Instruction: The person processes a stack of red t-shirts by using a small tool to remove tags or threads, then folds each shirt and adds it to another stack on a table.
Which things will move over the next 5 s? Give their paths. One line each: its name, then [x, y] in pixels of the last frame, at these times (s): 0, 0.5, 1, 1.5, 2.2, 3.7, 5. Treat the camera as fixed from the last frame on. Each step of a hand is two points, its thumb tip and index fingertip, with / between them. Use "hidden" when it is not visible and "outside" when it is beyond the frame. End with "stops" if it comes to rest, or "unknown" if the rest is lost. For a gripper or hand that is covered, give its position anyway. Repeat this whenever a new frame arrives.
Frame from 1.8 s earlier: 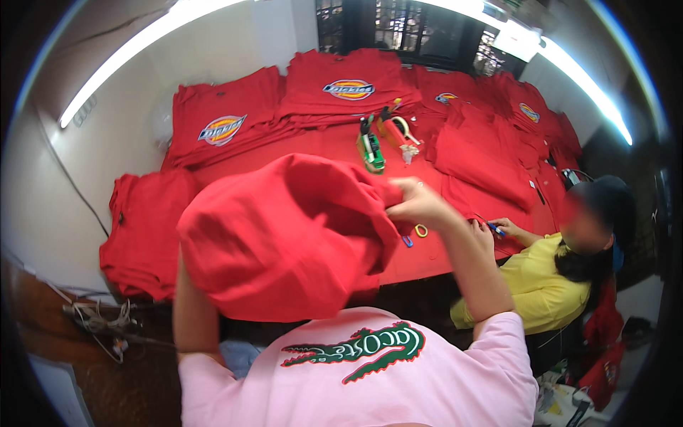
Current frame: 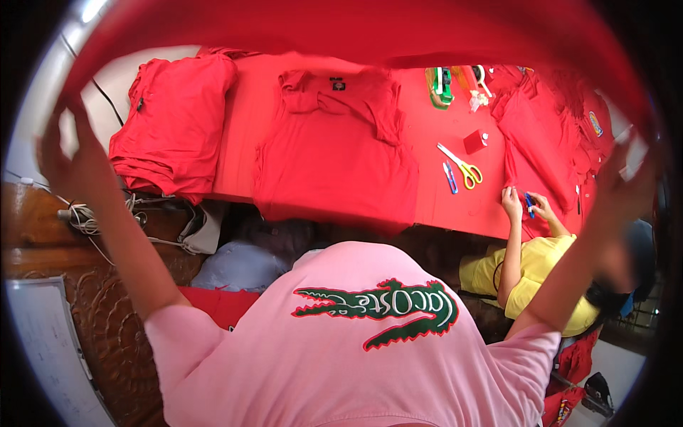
red Dickies t-shirt: [341, 30] [344, 134] [344, 137] [343, 134] [336, 142] [368, 143] [359, 134]
left hand: [75, 101]/[63, 104] [254, 197]/[250, 186] [257, 180]/[253, 177] [261, 175]/[256, 165] [245, 186]/[240, 191] [298, 203]/[304, 199] [326, 104]/[318, 86]
right hand: [628, 134]/[642, 124] [432, 219]/[437, 205] [431, 188]/[431, 184] [437, 188]/[442, 181] [449, 210]/[447, 200] [467, 202]/[466, 199] [336, 104]/[336, 86]

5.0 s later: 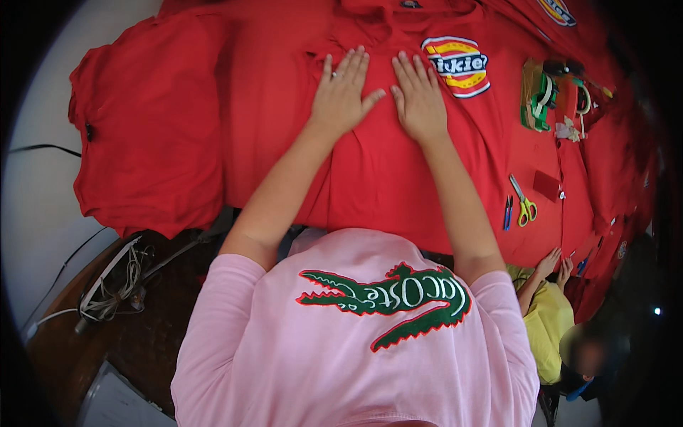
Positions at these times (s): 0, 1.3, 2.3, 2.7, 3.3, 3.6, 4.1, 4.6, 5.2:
red Dickies t-shirt: [416, 128] [439, 170] [419, 184] [375, 153] [385, 127] [383, 120] [383, 123] [382, 141] [380, 146]
left hand: [378, 87]/[368, 53] [456, 247]/[462, 231] [274, 231]/[288, 217] [261, 236]/[266, 220] [367, 75]/[350, 80] [364, 73]/[346, 80] [363, 72]/[345, 76] [371, 197]/[374, 169] [351, 243]/[355, 214]
right hand: [394, 87]/[397, 59] [490, 241]/[495, 237] [477, 253]/[476, 249] [459, 247]/[456, 245] [387, 146]/[410, 116] [400, 144]/[420, 116] [412, 97]/[432, 74] [391, 204]/[399, 175] [381, 244]/[371, 236]

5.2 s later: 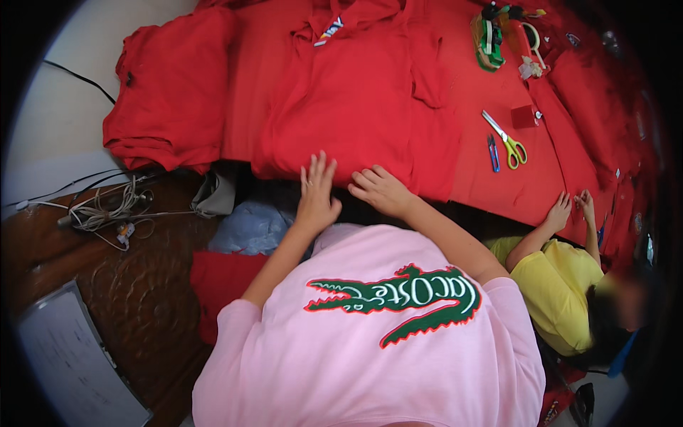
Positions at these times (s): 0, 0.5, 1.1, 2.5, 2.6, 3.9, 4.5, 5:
red Dickies t-shirt: [350, 96] [350, 90] [419, 111] [313, 54] [312, 19] [359, 109] [360, 115] [364, 114]
left hand: [333, 196]/[333, 160] [340, 193]/[343, 155] [270, 127]/[266, 119] unknown
right hand: [364, 196]/[352, 186] [359, 192]/[357, 184] [589, 121]/[575, 114] unknown

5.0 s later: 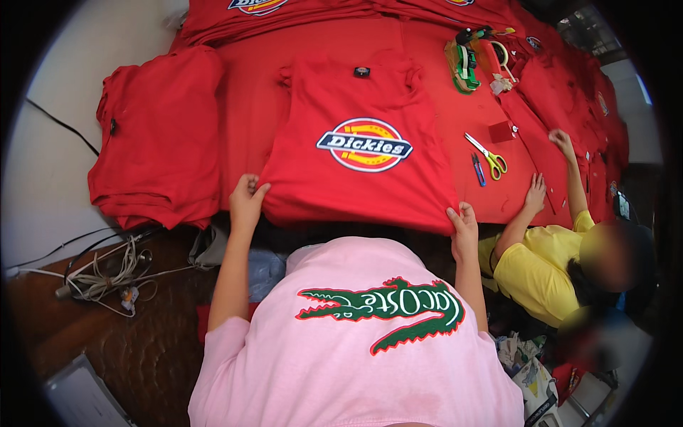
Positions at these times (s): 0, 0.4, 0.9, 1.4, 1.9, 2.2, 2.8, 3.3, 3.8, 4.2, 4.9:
red Dickies t-shirt: [361, 152] [358, 167] [362, 160] [361, 145] [357, 155] stops
left hand: [268, 186]/[258, 182] [277, 187]/[265, 177] [293, 94]/[306, 95] [272, 69]/[294, 72] [276, 76]/[293, 83] [254, 114]/[265, 119] unknown
right hand: [449, 210]/[454, 206] [452, 179]/[452, 179] [434, 135]/[434, 138] [436, 85]/[426, 87] [431, 93]/[426, 94] [437, 102]/[433, 104] [449, 165]/[452, 148] [450, 163]/[452, 146] [451, 163]/[451, 146] [448, 164]/[448, 146] [476, 176]/[484, 153]

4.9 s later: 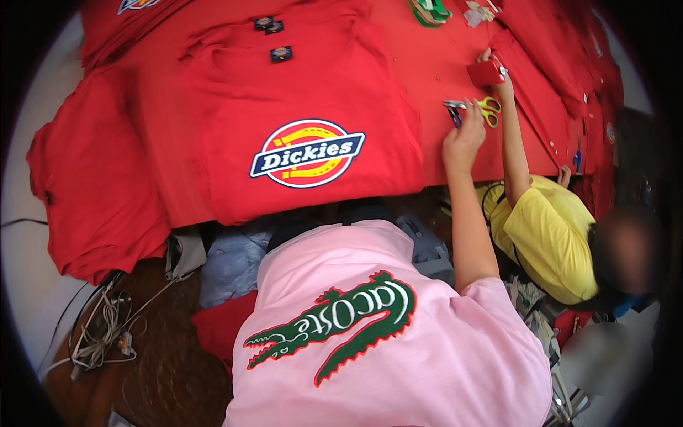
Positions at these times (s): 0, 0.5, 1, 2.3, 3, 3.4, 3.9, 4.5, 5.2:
blue thread snips: [455, 115] [421, 80] [417, 73] [414, 63] [420, 72] [417, 67] [385, 34] [386, 30] [444, 104]
right hand: [457, 125]/[465, 97] [430, 92]/[431, 72] [419, 92]/[423, 81] [348, 74]/[361, 55] [423, 89]/[432, 82] [425, 80]/[427, 71] [377, 41]/[384, 39] [379, 36]/[384, 37] [452, 128]/[456, 107]

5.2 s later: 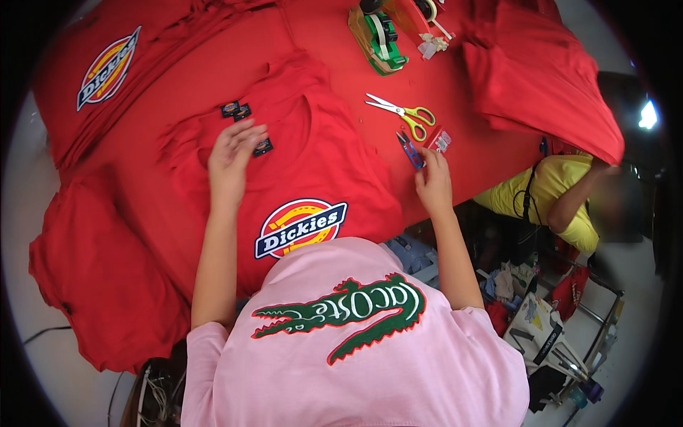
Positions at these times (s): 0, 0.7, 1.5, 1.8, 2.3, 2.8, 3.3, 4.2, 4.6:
yellow-handled scissors: [404, 113] [404, 113] [407, 119] [414, 74] outside outside stops
small red drink carton: [438, 142] [426, 44] [434, 26] stops
left hand: [252, 139]/[250, 123] [197, 277]/[194, 272] [218, 260]/[217, 254] [216, 242]/[215, 236] [217, 244]/[218, 237] [191, 184]/[191, 177] [139, 165]/[167, 145] [232, 267]/[235, 267] [220, 269]/[207, 269]
right hand: [421, 168]/[422, 148] [413, 48]/[421, 26] [411, 124]/[417, 107] [415, 69]/[410, 47] outside [343, 112]/[354, 106] [362, 66]/[353, 60] [379, 187]/[379, 188] [395, 191]/[398, 190]

